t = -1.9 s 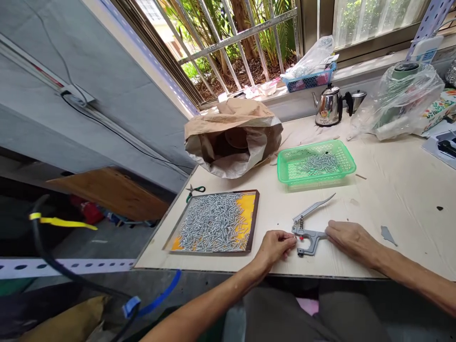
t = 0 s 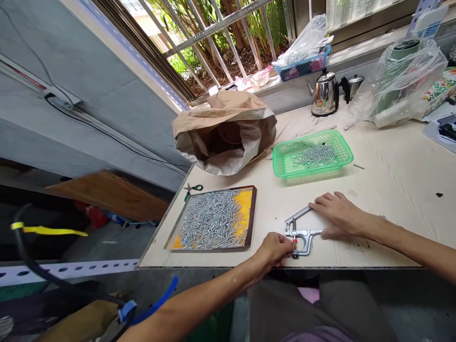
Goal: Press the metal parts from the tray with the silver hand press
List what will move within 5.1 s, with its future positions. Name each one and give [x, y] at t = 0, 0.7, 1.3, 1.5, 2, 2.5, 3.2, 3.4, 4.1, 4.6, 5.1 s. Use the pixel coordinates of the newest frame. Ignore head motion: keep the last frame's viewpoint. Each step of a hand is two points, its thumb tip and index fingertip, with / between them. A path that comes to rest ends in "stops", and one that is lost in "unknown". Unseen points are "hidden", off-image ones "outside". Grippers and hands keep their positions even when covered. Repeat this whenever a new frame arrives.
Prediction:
silver hand press: [301, 232] [314, 229] [309, 227] [304, 230] [304, 233] [297, 230] [300, 231] [299, 231] [300, 231] [299, 233] [298, 236]
small metal pin: hidden hidden hidden hidden hidden hidden hidden [248, 190] [282, 233] [289, 244] [290, 249]
left hand: [301, 245]/[292, 251] [314, 236]/[314, 209] [319, 228]/[318, 226] [325, 242]/[332, 228] [341, 250]/[344, 237] [322, 240]/[325, 233] [249, 196]/[253, 199] [249, 196]/[252, 196] [278, 235]/[281, 237] [294, 239]/[289, 244] [293, 247]/[287, 253]
right hand: [324, 235]/[311, 208] [328, 238]/[315, 214] [330, 226]/[328, 226] [329, 222]/[321, 205] [293, 232]/[295, 238] [267, 206]/[262, 209] [316, 235]/[312, 235] [317, 231]/[316, 238] [324, 231]/[321, 240] [329, 239]/[320, 246] [327, 242]/[319, 246]

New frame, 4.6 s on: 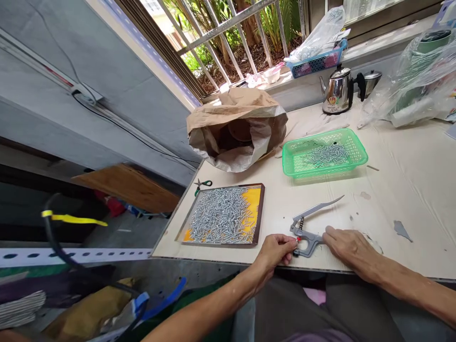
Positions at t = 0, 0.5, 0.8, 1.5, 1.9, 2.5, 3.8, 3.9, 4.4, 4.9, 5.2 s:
silver hand press: [308, 234] [307, 236] [307, 236] [306, 238] [306, 238] [319, 237] [308, 224] stops
left hand: [302, 240]/[297, 245] [301, 247]/[295, 253] [296, 249]/[292, 251] [298, 252]/[294, 256] [297, 249]/[291, 257] [324, 242]/[324, 221] [354, 270]/[344, 237] [356, 271]/[344, 235] [344, 260]/[340, 236] [257, 206]/[257, 212] [257, 205]/[259, 209]
right hand: [339, 242]/[330, 248] [337, 245]/[328, 249] [335, 241]/[328, 247] [329, 246]/[315, 208] [328, 244]/[322, 216] [338, 241]/[329, 221] [295, 229]/[296, 232] [292, 230]/[296, 236] [288, 189]/[283, 193] [321, 227]/[312, 221] [323, 232]/[314, 231]

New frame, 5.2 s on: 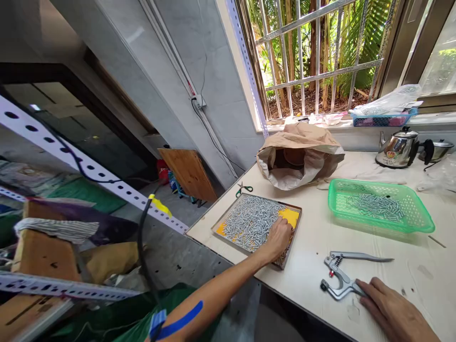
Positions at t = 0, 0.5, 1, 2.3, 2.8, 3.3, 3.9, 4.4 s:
silver hand press: [343, 276] [340, 278] [343, 281] [340, 284] [339, 286] [353, 292] [348, 283] [346, 288]
small metal pin: hidden [319, 264] [330, 289] [328, 298] [328, 298] hidden hidden hidden
left hand: [290, 229]/[290, 234] [316, 261]/[315, 263] [336, 288]/[325, 289] [335, 298]/[328, 300] [335, 296]/[328, 300] [366, 310]/[358, 266] [371, 302]/[361, 291] [337, 296]/[325, 298]
right hand: [364, 293]/[351, 286] [372, 295]/[368, 309] [381, 303]/[369, 312] [364, 309]/[353, 266] [370, 304]/[359, 262] [376, 295]/[362, 269] [381, 296]/[381, 305] [364, 296]/[356, 288]

